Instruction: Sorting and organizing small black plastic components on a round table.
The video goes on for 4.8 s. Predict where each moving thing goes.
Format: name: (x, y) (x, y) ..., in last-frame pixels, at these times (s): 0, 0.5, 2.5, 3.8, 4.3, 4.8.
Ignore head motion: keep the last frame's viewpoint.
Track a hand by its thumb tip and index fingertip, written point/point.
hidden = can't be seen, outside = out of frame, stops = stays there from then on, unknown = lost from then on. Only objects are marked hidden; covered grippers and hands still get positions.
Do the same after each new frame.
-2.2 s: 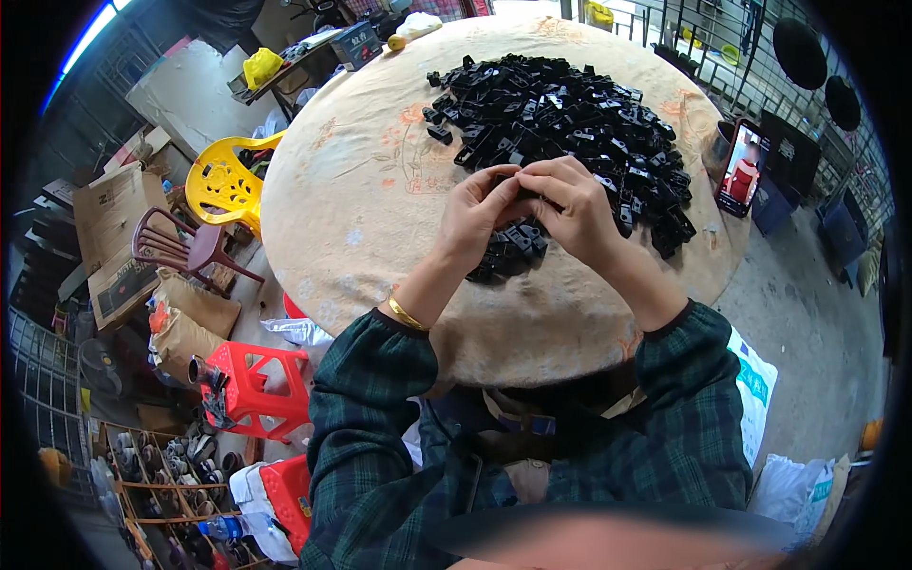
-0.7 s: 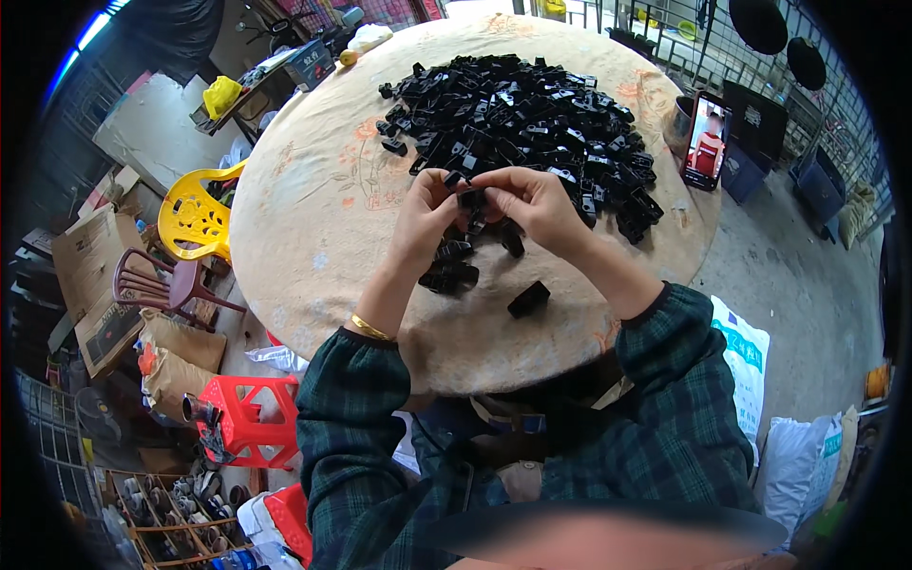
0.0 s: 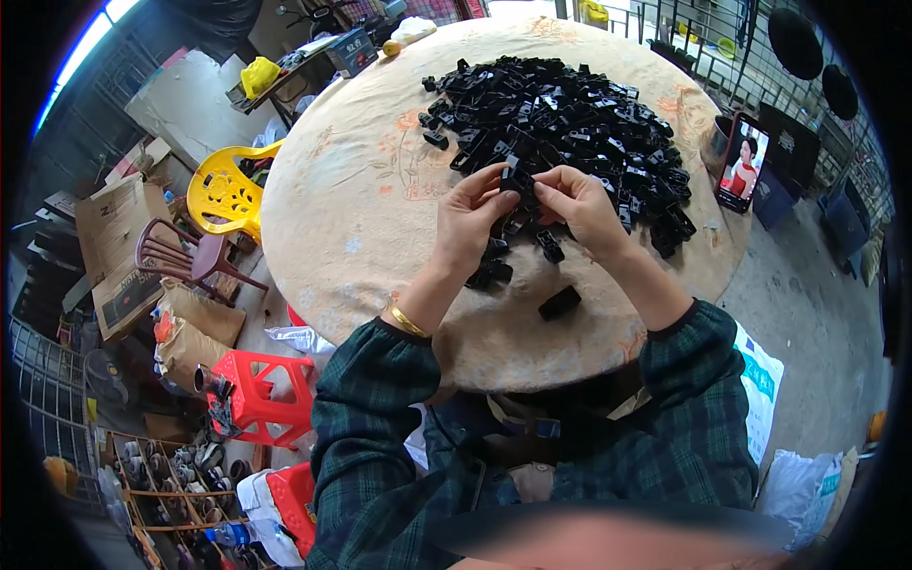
small black plastic clip: (514, 178) (505, 188) (570, 331) stops
small black plastic clip: hidden hidden (507, 222) (540, 309) stops
small black plastic clip: hidden hidden hidden hidden (539, 187) (520, 208)
left hand: (512, 197)/(506, 164) (508, 190)/(509, 170) (499, 191)/(514, 210) (572, 286)/(563, 263) (511, 187)/(522, 188) (514, 183)/(528, 208)
right hand: (534, 186)/(526, 183) (520, 200)/(530, 190) (530, 223)/(509, 211) (562, 202)/(538, 187) (554, 188)/(537, 167) (536, 211)/(517, 193)

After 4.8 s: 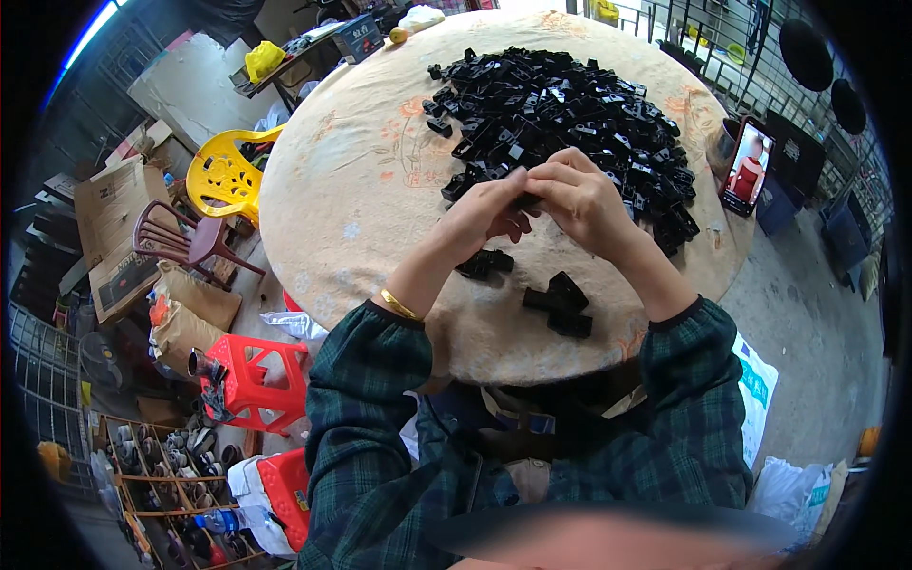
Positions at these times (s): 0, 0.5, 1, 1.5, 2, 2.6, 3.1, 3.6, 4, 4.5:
small black plastic clip: (524, 199) (560, 263) (607, 272) stops
small black plastic clip: hidden hidden hidden (538, 202) (529, 184) (532, 195) (550, 265) (543, 267) stops
small black plastic clip: hidden hidden hidden hidden hidden hidden (608, 229) (567, 199) (529, 169) (526, 205)
left hand: (519, 174)/(532, 200) (561, 279)/(565, 260) (554, 233)/(562, 216) (520, 214)/(522, 188) (515, 169)/(533, 169) (543, 214)/(538, 188) (561, 281)/(574, 262) (546, 234)/(553, 212) (520, 174)/(519, 154) (515, 173)/(531, 195)
right hand: (540, 203)/(522, 184) (586, 197)/(577, 173) (603, 193)/(583, 168) (571, 212)/(553, 196) (551, 197)/(540, 174) (548, 198)/(546, 179) (611, 242)/(590, 215) (581, 214)/(573, 198) (549, 184)/(544, 165) (545, 215)/(531, 198)

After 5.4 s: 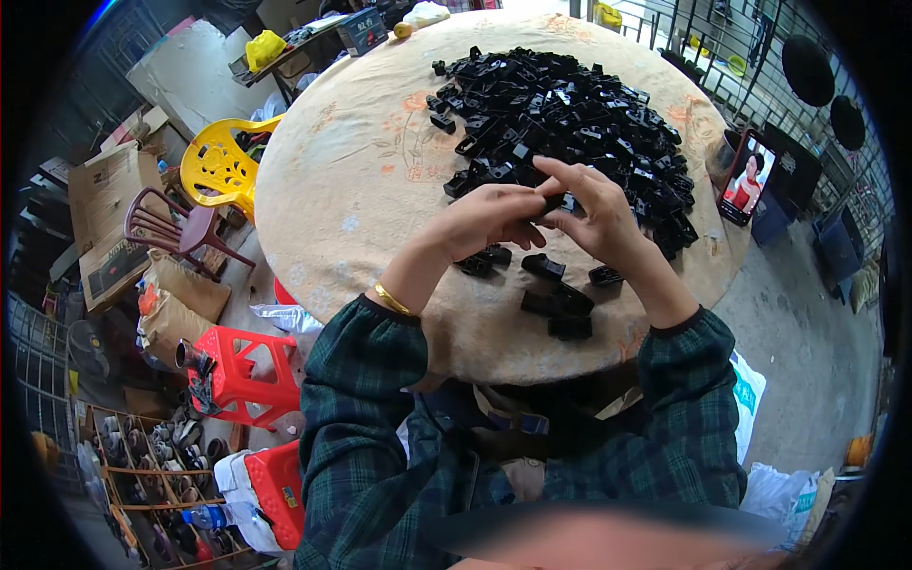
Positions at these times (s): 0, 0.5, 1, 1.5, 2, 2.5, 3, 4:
small black plastic clip: (550, 204) (574, 295) (575, 303) (575, 303) (575, 303) (575, 303) hidden hidden
small black plastic clip: hidden hidden (553, 192) (528, 192) (532, 178) (526, 181) (558, 262) (570, 273)
small black plastic clip: hidden hidden hidden hidden (572, 237) (572, 237) (572, 233) (526, 178)
left hand: (537, 193)/(550, 204) (566, 306)/(582, 285) (490, 255)/(491, 211) (509, 190)/(509, 175) (526, 192)/(523, 164) (523, 184)/(527, 169) (546, 289)/(568, 259) (523, 191)/(520, 158)
right hand: (552, 213)/(534, 164) (581, 188)/(569, 183) (558, 204)/(552, 189) (543, 195)/(535, 183) (552, 171)/(542, 174) (532, 188)/(538, 182) (570, 246)/(569, 222) (537, 191)/(532, 181)

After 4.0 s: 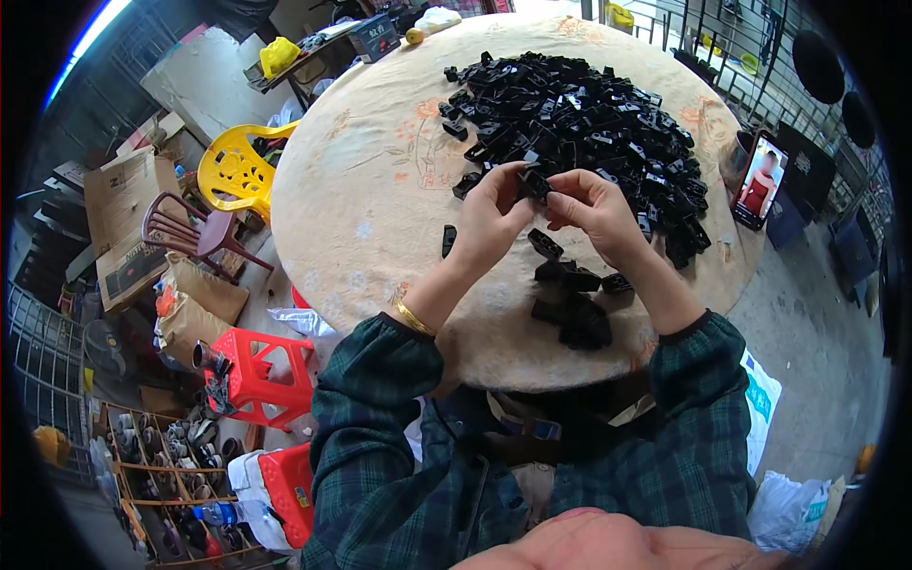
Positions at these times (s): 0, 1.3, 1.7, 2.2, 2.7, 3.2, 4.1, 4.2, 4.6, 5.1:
small black plastic clip: (534, 185) hidden (527, 260) stops
small black plastic clip: hidden hidden (552, 204) (528, 203) (541, 190) (524, 193) (556, 305) (556, 305) hidden hidden
small black plastic clip: hidden hidden hidden hidden hidden hidden (534, 207) (535, 200) (530, 185) (539, 178)
left hand: (533, 199)/(529, 166) (551, 270)/(554, 244) (484, 194)/(473, 184) (517, 185)/(535, 185) (533, 212)/(536, 188) (528, 192)/(527, 173) (484, 185)/(465, 163) (488, 181)/(472, 163) (532, 201)/(522, 180) (533, 197)/(538, 166)
right hand: (546, 198)/(542, 188) (555, 241)/(552, 226) (551, 215)/(542, 194) (550, 217)/(537, 192) (551, 203)/(547, 184) (538, 206)/(542, 167) (539, 224)/(527, 180) (543, 214)/(538, 169) (543, 198)/(540, 167) (558, 186)/(548, 165)

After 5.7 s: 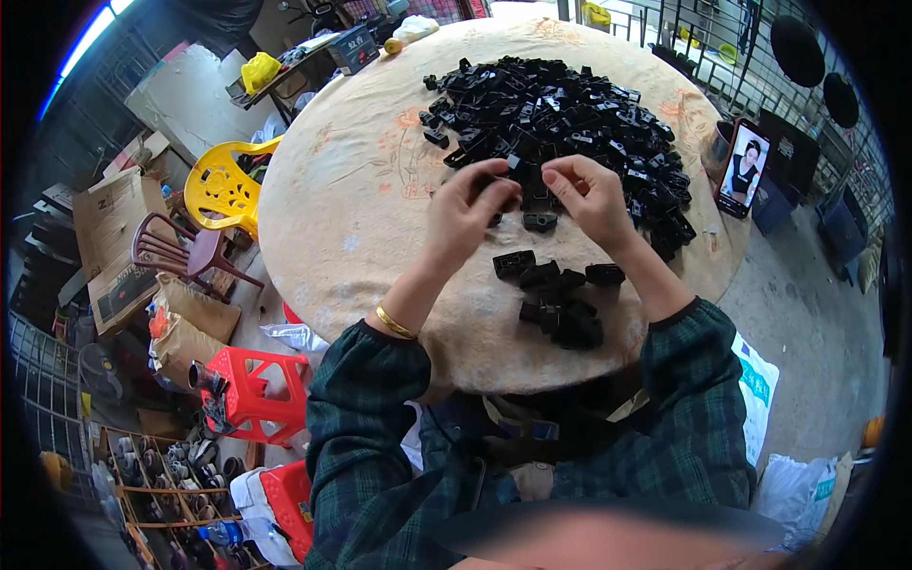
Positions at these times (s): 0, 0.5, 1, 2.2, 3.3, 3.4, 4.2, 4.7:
small black plastic clip: (540, 221) (546, 227) (519, 214) (555, 256) hidden hidden hidden hidden
small black plastic clip: hidden hidden hidden hidden (541, 182) (543, 182) (538, 172) (532, 148)
left hand: (504, 183)/(503, 163) (473, 182)/(464, 170) (496, 191)/(512, 196) (551, 274)/(551, 238) (489, 199)/(481, 178) (490, 196)/(482, 175) (501, 196)/(493, 169) (479, 170)/(498, 166)
right hand: (541, 182)/(542, 172) (541, 235)/(549, 221) (527, 223)/(520, 196) (532, 215)/(528, 209) (539, 192)/(539, 170) (540, 191)/(539, 172) (534, 183)/(532, 158) (534, 159)/(519, 134)

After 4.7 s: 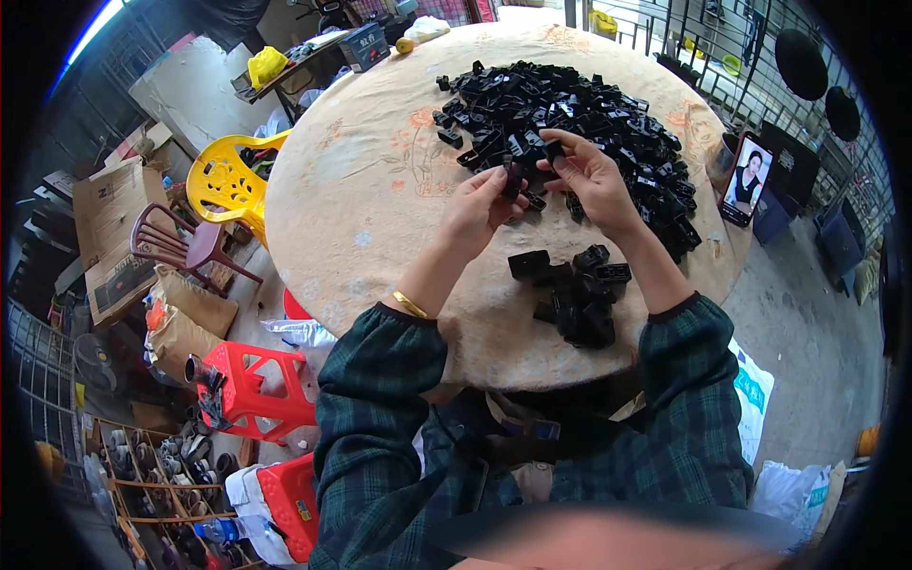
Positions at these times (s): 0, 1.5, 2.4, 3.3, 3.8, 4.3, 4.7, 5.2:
small black plastic clip: (512, 181) (555, 352) hidden hidden hidden hidden hidden hidden
small black plastic clip: hidden hidden (527, 189) (517, 185) (509, 224) (513, 261) stops
small black plastic clip: hidden hidden hidden hidden hidden hidden (514, 205) (509, 186)
left hand: (498, 170)/(516, 167) (559, 271)/(570, 241) (511, 202)/(510, 182) (527, 193)/(521, 171) (516, 236)/(516, 212) (514, 217)/(522, 197) (500, 212)/(508, 197) (511, 193)/(505, 179)
right hand: (553, 161)/(540, 137) (559, 171)/(565, 150) (542, 221)/(539, 200) (533, 203)/(526, 173) (601, 142)/(595, 131) (575, 171)/(576, 164) (580, 154)/(577, 142) (555, 154)/(551, 143)

